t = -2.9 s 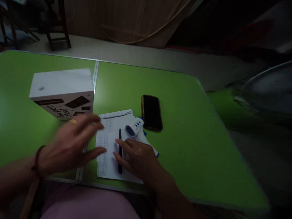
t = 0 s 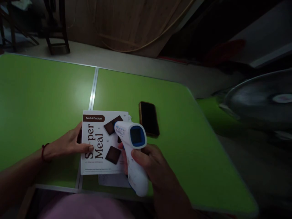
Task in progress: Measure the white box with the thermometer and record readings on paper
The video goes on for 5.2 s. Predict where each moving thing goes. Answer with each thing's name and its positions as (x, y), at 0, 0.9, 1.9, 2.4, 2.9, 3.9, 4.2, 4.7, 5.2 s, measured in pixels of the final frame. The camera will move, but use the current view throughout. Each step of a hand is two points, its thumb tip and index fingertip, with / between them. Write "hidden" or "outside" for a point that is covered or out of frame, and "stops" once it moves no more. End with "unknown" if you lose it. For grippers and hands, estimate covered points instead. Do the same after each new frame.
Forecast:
white Super Meal box: (105, 143) (105, 143) (104, 140) (73, 95) (73, 92) stops
white and blue infrared thermometer: (133, 152) (133, 152) (139, 138) (142, 133) stops
black pen: (129, 177) (129, 177) (129, 177) (129, 177) (125, 145) (139, 146) stops
left hand: (95, 148)/(94, 131) (94, 150)/(93, 132) (93, 146)/(91, 128) (74, 114)/(68, 101) unknown
right hand: (126, 150)/(119, 153) (125, 154)/(124, 159) (131, 140)/(138, 142) (129, 141)/(128, 141) (126, 142)/(117, 135) (121, 139)/(118, 141) (120, 140)/(117, 140) (120, 140)/(118, 141) (121, 139)/(120, 141)

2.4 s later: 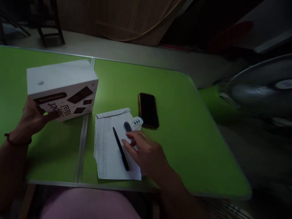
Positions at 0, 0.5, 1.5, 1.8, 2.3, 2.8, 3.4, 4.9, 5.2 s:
black pen: (121, 148) (119, 144) (135, 145) (135, 145) (135, 145) (135, 144) (137, 144) stops
right hand: (125, 138)/(124, 137) (121, 138)/(113, 131) (116, 136)/(114, 137) (116, 136)/(113, 137) (116, 136)/(114, 137) (116, 135)/(116, 137) stops

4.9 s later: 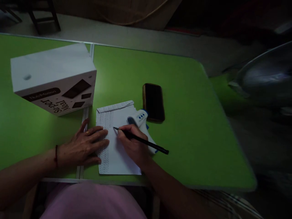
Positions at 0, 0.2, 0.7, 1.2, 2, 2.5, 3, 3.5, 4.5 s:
white Super Meal box: (56, 80) (56, 80) (56, 80) (56, 82) (102, 134) (101, 135) (99, 136) stops
white and blue infrared thermometer: (142, 125) (142, 125) (142, 125) (142, 125) (139, 128) (159, 133) (128, 145) stops
black pen: (141, 140) (141, 140) (127, 147) (127, 146) (121, 170) stops
left hand: (103, 161)/(108, 143) (103, 160)/(108, 143) (102, 159)/(107, 144) (56, 112)/(56, 90) (86, 152)/(92, 134) (82, 155)/(87, 129) (82, 153)/(87, 130) stops
right hand: (120, 131)/(119, 131) (119, 131)/(119, 133) (130, 136)/(117, 129) (123, 138)/(123, 140) (134, 131)/(143, 125) (146, 139)/(139, 131) (122, 142)/(117, 146) (120, 145)/(115, 147) (120, 144)/(115, 147)

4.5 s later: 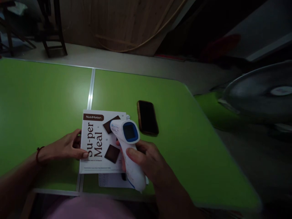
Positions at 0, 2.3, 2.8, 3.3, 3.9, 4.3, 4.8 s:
white Super Meal box: (104, 142) (72, 95) stops
white and blue infrared thermometer: (129, 150) (140, 139) stops
black pen: (124, 176) (139, 148) (198, 150) (138, 156) stops
right hand: (122, 149)/(118, 153) (139, 139)/(131, 130) (165, 132)/(155, 128) (119, 145)/(118, 144) (120, 144)/(118, 145) stops

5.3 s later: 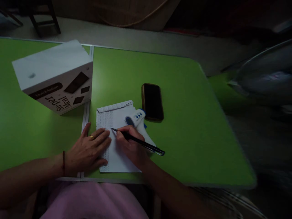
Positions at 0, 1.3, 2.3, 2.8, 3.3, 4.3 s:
white Super Meal box: (57, 77) (57, 77) (57, 77) (57, 78) (72, 94) (99, 130)
black pen: (138, 141) (139, 141) (135, 152) (122, 145) (126, 146) (120, 170)
left hand: (110, 160)/(111, 141) (110, 160)/(111, 141) (110, 159)/(111, 142) (68, 109)/(44, 80) (71, 122)/(70, 111) (85, 145)/(86, 123)
right hand: (118, 131)/(118, 133) (120, 131)/(119, 133) (121, 133)/(116, 132) (123, 137)/(118, 130) (122, 142)/(120, 140) unknown

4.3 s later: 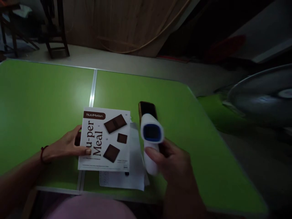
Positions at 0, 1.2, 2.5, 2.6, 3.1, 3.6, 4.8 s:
white Super Meal box: (105, 139) (105, 139) (103, 139) (103, 138) (103, 138) (92, 126) (74, 96)
white and blue infrared thermometer: hidden (129, 151) (146, 155) (149, 158) (137, 144) (136, 145) (139, 132)
black pen: (127, 174) (127, 174) (127, 174) (127, 174) (127, 174) (127, 174) (147, 152)
left hand: (93, 152)/(93, 133) (93, 152)/(93, 134) (92, 149)/(92, 133) (92, 149)/(91, 133) (92, 149)/(92, 132) (81, 139)/(81, 125) (111, 162)/(117, 152)

